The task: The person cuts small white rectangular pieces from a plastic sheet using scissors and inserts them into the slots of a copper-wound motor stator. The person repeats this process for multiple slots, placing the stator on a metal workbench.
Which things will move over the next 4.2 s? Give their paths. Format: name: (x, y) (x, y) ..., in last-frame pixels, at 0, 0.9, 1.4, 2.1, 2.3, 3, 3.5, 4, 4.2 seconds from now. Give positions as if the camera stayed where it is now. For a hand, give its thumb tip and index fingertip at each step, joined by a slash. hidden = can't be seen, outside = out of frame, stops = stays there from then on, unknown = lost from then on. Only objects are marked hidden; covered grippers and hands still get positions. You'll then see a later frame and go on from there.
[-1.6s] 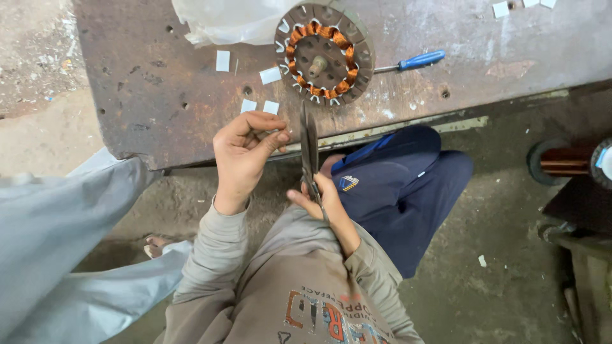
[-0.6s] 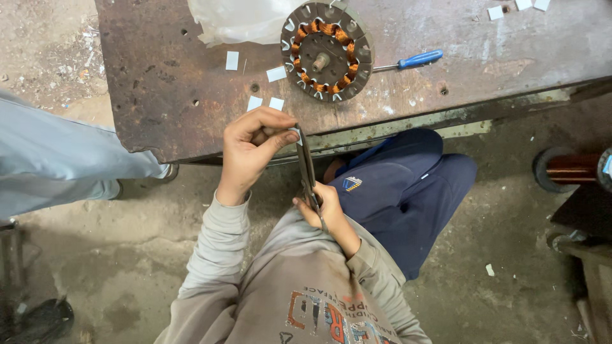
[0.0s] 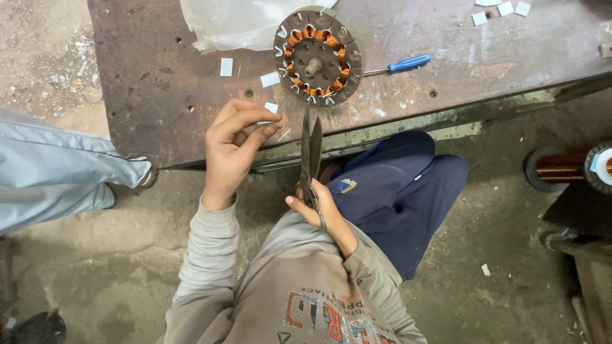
large metal scissors: (308, 177) (299, 178) (296, 182) (299, 183) (302, 182) (313, 197) (348, 254) (331, 250) (331, 250)
small white plastic piece: (267, 123) (269, 120) (271, 125) (278, 133) (285, 135) (251, 121) (331, 159) (349, 164) (359, 178)
left hand: (273, 127)/(274, 114) (271, 124)/(263, 112) (264, 124)/(263, 114) (276, 135)/(272, 112) (283, 136)/(282, 119) (250, 121)/(245, 112) (323, 165)/(327, 150) (339, 171)/(343, 162) (345, 181)/(350, 171)
right hand: (288, 199)/(301, 196) (284, 203)/(297, 200) (283, 208)/(298, 205) (287, 210)/(298, 207) (291, 206)/(302, 204) (309, 215)/(333, 217) (371, 281)/(376, 255) (377, 202)/(381, 193) (363, 191)/(365, 182)

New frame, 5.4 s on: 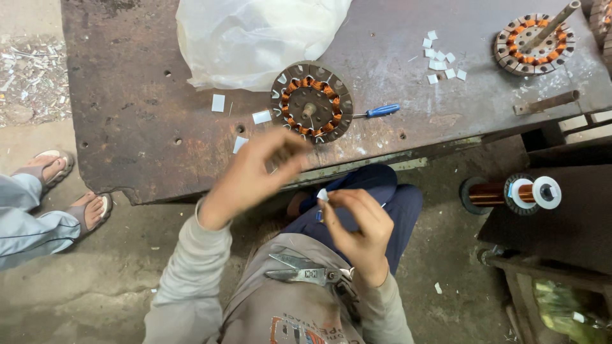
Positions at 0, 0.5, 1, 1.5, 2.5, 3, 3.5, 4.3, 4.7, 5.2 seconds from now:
copper-wound motor stator with shaft: (312, 103) (332, 108) (342, 131) (344, 130) (333, 135) (331, 136) (335, 137) (335, 140) (333, 150) (336, 148)
small white plastic piece: (322, 195) (350, 146) (351, 138) (350, 137) (344, 144) (340, 145) (340, 150) (336, 149) (337, 156) (342, 149)
left hand: (302, 165)/(303, 150) (335, 112)/(323, 85) (339, 142)/(340, 121) (332, 147)/(339, 121) (338, 156)/(333, 124) (331, 150)/(332, 124) (333, 152)/(330, 129) (332, 154)/(326, 133) (330, 171)/(328, 152) (332, 165)/(334, 143)
right hand: (325, 199)/(332, 195) (349, 154)/(360, 150) (350, 144)/(359, 141) (349, 144)/(359, 137) (345, 144)/(351, 119) (352, 140)/(348, 122) (351, 142)/(362, 115) (339, 146)/(358, 124) (342, 166)/(350, 150) (345, 163)/(353, 148)

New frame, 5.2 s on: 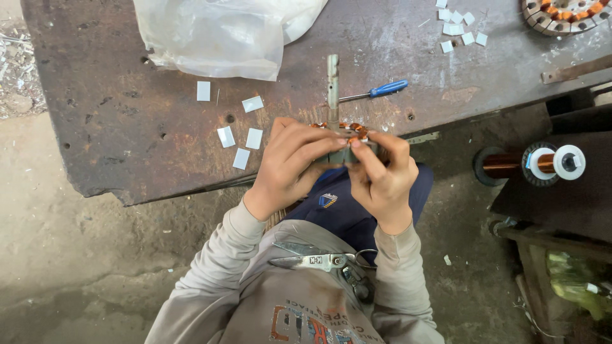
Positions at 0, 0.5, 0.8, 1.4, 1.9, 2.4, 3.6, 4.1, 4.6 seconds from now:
large metal scissors: (332, 261) (332, 261) (332, 261) (341, 259) (334, 213) (303, 196) stops
copper-wound motor stator with shaft: (337, 145) (336, 94) (354, 91) stops
small white plastic piece: (252, 104) (264, 106) (270, 106) (306, 157) (271, 175) (282, 173) (287, 172) (283, 167) (282, 170)
left hand: (334, 161)/(335, 139) (280, 96)/(278, 72) (275, 123)/(271, 102) (303, 159)/(303, 151) (274, 179)/(270, 164) (280, 177)/(280, 168) (289, 177)/(283, 160) (283, 171)/(281, 158) (280, 172)/(279, 162)
right hand: (349, 156)/(356, 141) (359, 78)/(385, 40) (364, 221)/(371, 207) (370, 282)/(365, 259) (325, 248)/(337, 232) (287, 237)/(304, 205) (292, 208)/(308, 208) (287, 222)/(305, 207) (293, 212)/(302, 206)

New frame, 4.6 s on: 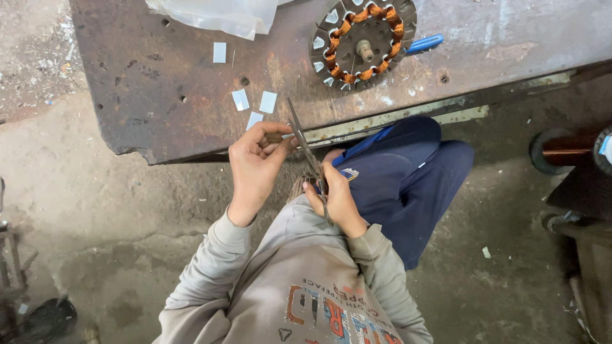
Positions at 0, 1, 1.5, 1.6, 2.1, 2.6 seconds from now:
large metal scissors: (317, 169) (315, 164) (358, 240) (355, 242) (349, 244) (349, 244)
small white plastic piece: (289, 137) (287, 139) (290, 141) (306, 141) (347, 163) (347, 165)
left hand: (288, 139)/(288, 129) (289, 143)/(284, 133) (285, 146)/(287, 132) (297, 148)/(300, 135) (336, 170)/(333, 163) (337, 167)/(327, 160)
right hand: (305, 184)/(315, 178) (308, 179)/(328, 184) (381, 265)/(390, 256) (372, 281)/(378, 257) (351, 167)/(352, 157) (347, 176)/(351, 158)

